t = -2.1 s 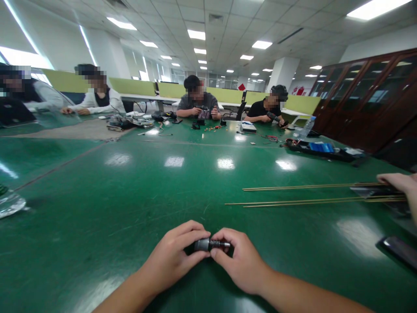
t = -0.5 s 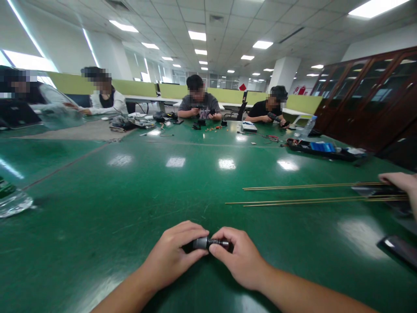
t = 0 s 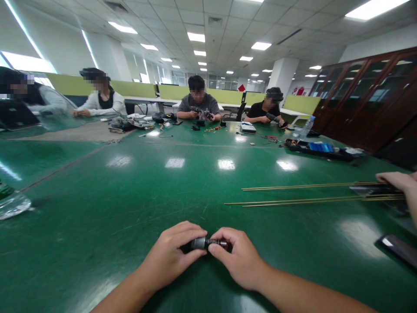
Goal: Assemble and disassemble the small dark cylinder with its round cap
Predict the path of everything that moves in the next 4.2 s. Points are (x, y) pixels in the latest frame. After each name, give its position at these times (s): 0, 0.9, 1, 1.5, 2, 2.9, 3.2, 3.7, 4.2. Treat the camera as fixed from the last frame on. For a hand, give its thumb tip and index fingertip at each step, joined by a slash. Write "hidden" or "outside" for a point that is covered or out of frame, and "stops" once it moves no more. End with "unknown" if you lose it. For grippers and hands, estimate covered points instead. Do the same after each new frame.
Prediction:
small dark cylinder with grey cap and ringed metal shaft: (206, 243) (205, 244) (205, 244) (204, 243) (203, 242) (202, 242) (201, 240) stops
left hand: (203, 250)/(208, 237) (201, 249)/(207, 236) (201, 249)/(207, 235) (200, 249)/(206, 235) (200, 249)/(206, 236) (199, 246)/(205, 234) (198, 246)/(204, 233) (197, 246)/(203, 231) (195, 244)/(202, 230)

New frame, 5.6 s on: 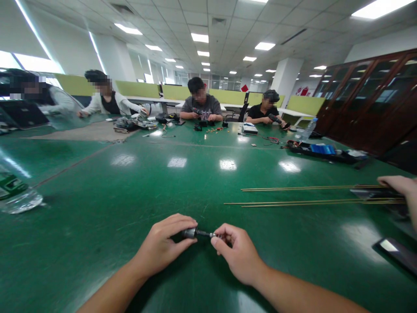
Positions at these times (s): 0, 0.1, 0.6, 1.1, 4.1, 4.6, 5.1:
small dark cylinder with grey cap and ringed metal shaft: (196, 233) (196, 232) (196, 232) (195, 234) hidden hidden (132, 217)
right hand: (213, 239)/(214, 243) (213, 239)/(214, 243) (214, 240)/(214, 244) (214, 239)/(214, 243) (213, 257)/(197, 263) (212, 257)/(198, 256) (211, 256)/(203, 249)

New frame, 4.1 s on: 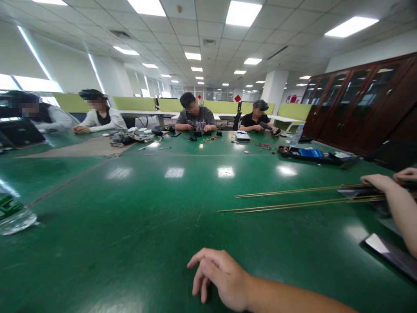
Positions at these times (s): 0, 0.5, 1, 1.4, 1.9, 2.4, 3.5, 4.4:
small dark cylinder with grey cap and ringed metal shaft: hidden hidden (126, 228) (200, 234) (202, 245) stops
right hand: (202, 261)/(189, 269) (201, 262)/(190, 263) (201, 261)/(194, 255) (208, 251)/(211, 228) (208, 252)/(206, 241) (205, 252)/(205, 246) (204, 249)/(206, 251) (205, 248)/(207, 250)

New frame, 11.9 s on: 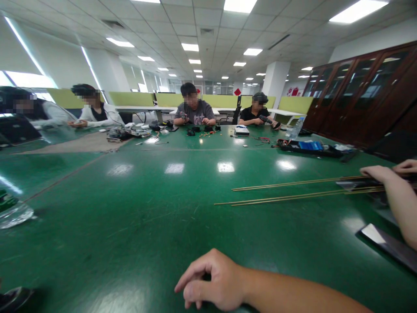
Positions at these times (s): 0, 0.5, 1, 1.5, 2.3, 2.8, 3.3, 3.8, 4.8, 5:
small dark cylinder with grey cap and ringed metal shaft: (14, 298) (100, 241) (145, 210) (193, 243) (193, 242) stops
right hand: (183, 296)/(175, 294) (182, 300)/(175, 293) (197, 259)/(192, 257) (203, 253)/(196, 236) (196, 250)/(198, 242) stops

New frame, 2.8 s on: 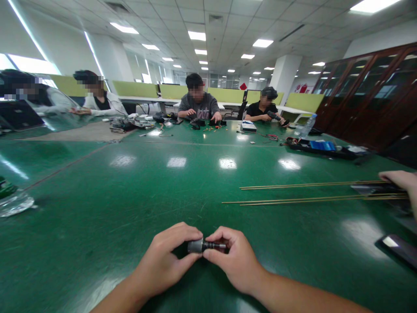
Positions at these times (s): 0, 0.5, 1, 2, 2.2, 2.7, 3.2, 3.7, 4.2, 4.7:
small dark cylinder with grey cap and ringed metal shaft: (203, 246) (202, 246) (201, 245) (201, 245) (200, 245) (200, 244) (198, 243) (196, 242) stops
left hand: (197, 252)/(203, 239) (196, 252)/(202, 238) (196, 251)/(202, 238) (196, 250)/(201, 238) (195, 249)/(201, 237) (194, 249)/(200, 236) (192, 248)/(198, 236) (190, 247)/(197, 234) stops

